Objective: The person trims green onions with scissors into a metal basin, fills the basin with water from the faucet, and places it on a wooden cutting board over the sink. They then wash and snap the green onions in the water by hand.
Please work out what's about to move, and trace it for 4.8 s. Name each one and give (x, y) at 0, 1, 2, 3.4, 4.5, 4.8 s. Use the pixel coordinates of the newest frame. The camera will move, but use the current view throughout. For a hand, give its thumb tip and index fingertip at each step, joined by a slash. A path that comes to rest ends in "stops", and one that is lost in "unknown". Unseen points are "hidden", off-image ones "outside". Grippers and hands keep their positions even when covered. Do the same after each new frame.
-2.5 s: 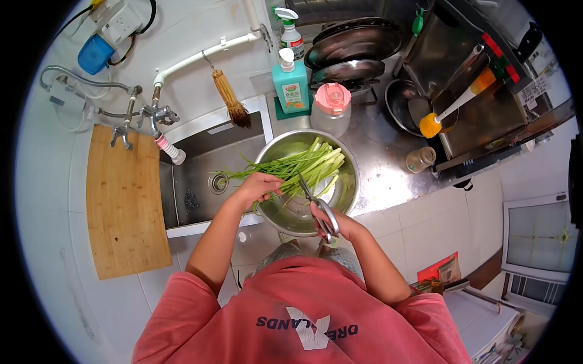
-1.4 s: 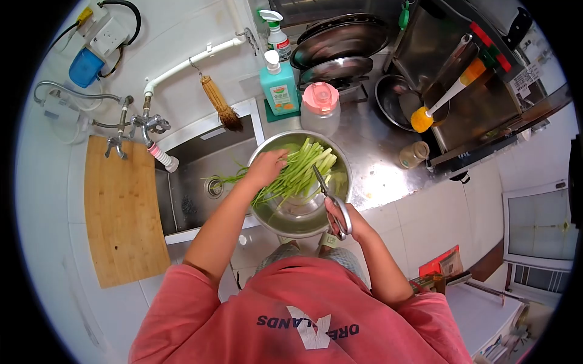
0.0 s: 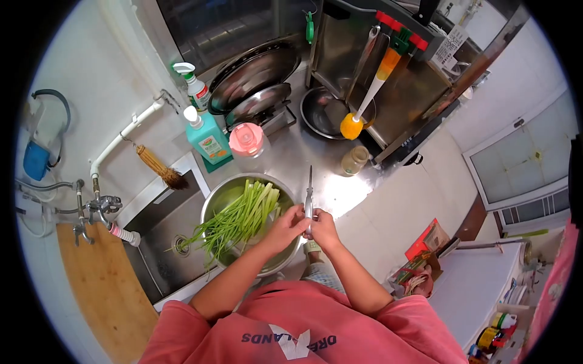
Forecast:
steel kitchen scissors: (309, 202) (322, 185) (292, 246) stops
smaller steel bowl: (330, 113) (330, 113) (325, 113) (324, 139) (265, 204) (211, 215)
left hand: (307, 220)/(307, 210) (327, 203)/(329, 203) (332, 227)/(332, 226) (313, 167)/(313, 171) (242, 238)/(245, 235) (198, 259)/(207, 253)
right hand: (303, 218)/(303, 216) (329, 204)/(335, 194) (327, 130)/(321, 136) (355, 179)/(364, 176) (310, 222)/(316, 218) (255, 233)/(262, 236)

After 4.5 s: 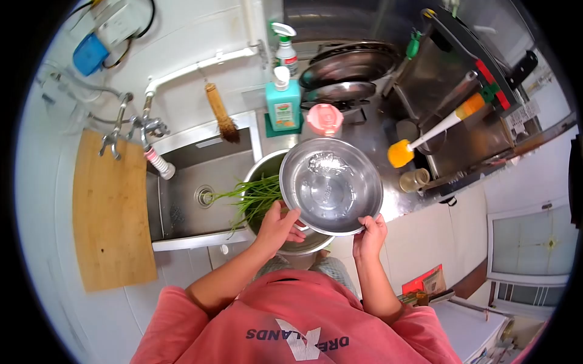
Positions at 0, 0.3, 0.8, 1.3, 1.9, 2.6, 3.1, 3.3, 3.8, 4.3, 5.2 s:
smaller steel bowl: (331, 186) (277, 177) (168, 173) (168, 176) (204, 161) (392, 158) (399, 130) (401, 126) (398, 133) stops
left hand: (297, 210)/(297, 208) (244, 214)/(252, 211) (197, 212)/(200, 214) (200, 216)/(202, 214) (199, 211)/(209, 216) (380, 173)/(370, 175) (381, 149)/(381, 150) (388, 148)/(388, 150) (382, 149)/(381, 158) (399, 157)/(394, 146) (262, 222)/(261, 210)
right hand: (363, 218)/(370, 216) (322, 208)/(330, 214) (156, 186)/(160, 186) (158, 180)/(159, 180) (255, 167)/(262, 174) (395, 186)/(397, 190) (407, 182)/(422, 187) (409, 174)/(426, 174) (392, 195)/(403, 194) (401, 192)/(408, 191) (353, 200)/(361, 196)

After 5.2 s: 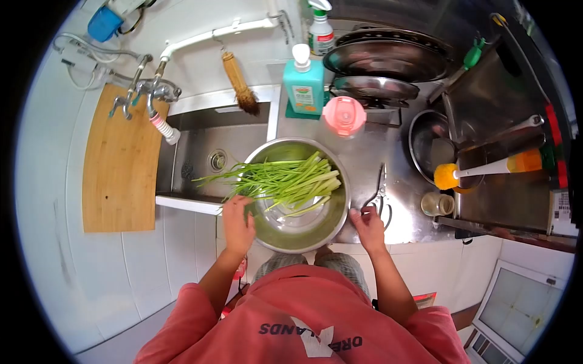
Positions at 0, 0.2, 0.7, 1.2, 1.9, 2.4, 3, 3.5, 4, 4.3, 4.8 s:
large metal basin: (295, 195) (291, 194) (222, 171) (233, 162) (216, 159) (216, 159) (216, 159) (216, 159) (200, 154) (171, 146) (235, 164)
chrome faucet lever handle: (169, 92) (169, 92) (169, 92) (169, 92) (169, 92) (158, 91) (143, 94) stops
pink and white faucet spray nozzle: (165, 128) (165, 128) (165, 128) (165, 128) (165, 128) (165, 128) (165, 128) (165, 128) (179, 131) (192, 134) (238, 140)
left hand: (246, 213)/(247, 201) (254, 232)/(257, 224) (166, 205)/(165, 200) (176, 187)/(177, 185) (134, 135)/(131, 126) (144, 102)/(139, 81) (171, 149)/(176, 147) (210, 153)/(211, 156) (211, 184)/(207, 175) (190, 175)/(185, 167) (179, 168)/(183, 163)
right hand: (355, 214)/(367, 211) (325, 227)/(329, 223) (240, 197)/(242, 198) (241, 184)/(247, 184) (214, 158)/(216, 160) (212, 146)/(206, 145) (210, 154)/(206, 152) (203, 153)/(205, 150) (177, 140)/(175, 124) (177, 143)/(177, 124) (210, 191)/(215, 185)

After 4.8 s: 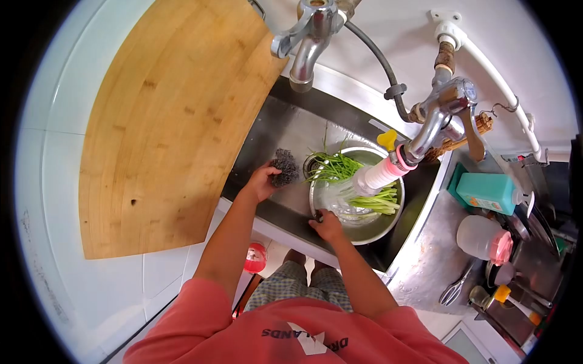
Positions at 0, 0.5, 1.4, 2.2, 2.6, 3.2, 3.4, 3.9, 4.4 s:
steel wool scrubber: (283, 167) (291, 170) (284, 180) (271, 187) (260, 191) (263, 189) (262, 176) (299, 177) (262, 174)
pink and white faucet spray nozzle: (379, 174) (379, 166) (366, 160) (368, 160) (372, 164) (375, 163) (377, 167) (380, 173) (380, 174)
left hand: (279, 172)/(282, 160) (288, 173)/(288, 161) (286, 178)/(286, 173) (274, 191)/(267, 181) (261, 192)/(251, 184) (260, 191)/(250, 183) (261, 182)/(254, 172) (296, 184)/(301, 178) (268, 179)/(259, 174)
right hand: (314, 219)/(320, 211) (350, 175)/(366, 164) (345, 167)/(351, 150) (346, 164)/(353, 147) (347, 176)/(356, 165) (349, 174)/(360, 165) stops

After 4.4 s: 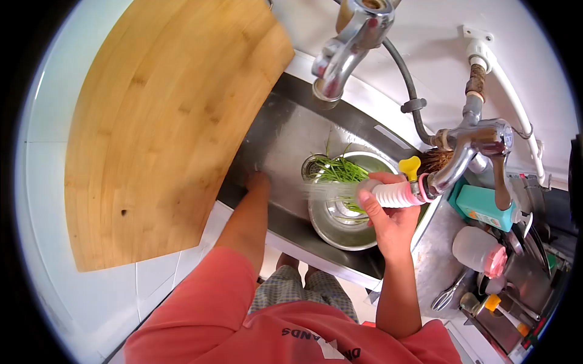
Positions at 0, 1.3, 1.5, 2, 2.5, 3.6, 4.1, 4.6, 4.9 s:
steel wool scrubber: (258, 173) (308, 150) (291, 172) (289, 176) (271, 186) (272, 178) (280, 191) (267, 170) (297, 188)
plastic jug with pink lid: (479, 251) (479, 251) (479, 251) (479, 251) (479, 251) (483, 254) (474, 265) (475, 292) (481, 306)
chrome faucet lever handle: (500, 179) (500, 179) (500, 179) (484, 167) (469, 161) stops
left hand: (264, 179)/(255, 172) (305, 152)/(309, 144) (287, 174)/(288, 166) (285, 177)/(284, 167) (270, 186)/(271, 175) (272, 190)/(273, 178) (280, 193)/(274, 183) (271, 177)/(267, 167) (302, 191)/(300, 183)
right hand: (363, 194)/(374, 181) (362, 188)/(384, 170) (365, 195)/(388, 170) (470, 236)/(516, 194) (373, 238)/(378, 222) (491, 264)/(508, 277) (484, 278)/(498, 282) (481, 301)/(493, 312) (485, 311)/(492, 324)

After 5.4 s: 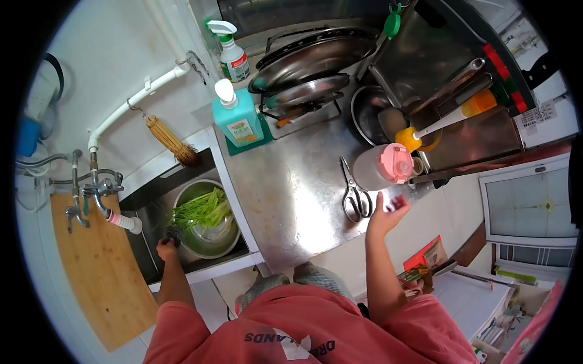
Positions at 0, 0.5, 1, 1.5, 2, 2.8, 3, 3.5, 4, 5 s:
steel wool scrubber: (170, 240) (157, 254) (174, 233) (243, 207) (254, 202) (269, 192) (275, 188) (374, 115) hidden hidden
rack of steel pot lids: (308, 79) (308, 79) (308, 79) (309, 79) (315, 85) (315, 90) (315, 92) (309, 82) (300, 78) (300, 78)
left hand: (170, 238)/(166, 239) (161, 251)/(155, 252) (175, 236)/(171, 236) (237, 214)/(233, 209) (248, 208)/(245, 202) (261, 199)/(256, 187) (267, 195)/(263, 189) (283, 143)/(283, 139) (274, 167)/(269, 154) (173, 246)/(170, 244)
right hand: (377, 194)/(399, 195) (324, 202)/(325, 198) (296, 173)/(295, 176) (300, 116)/(302, 123) (302, 133)/(304, 139) (292, 144)/(292, 146) (285, 183)/(292, 180) (359, 124)/(360, 127) (291, 158)/(289, 162) (191, 240)/(196, 234)

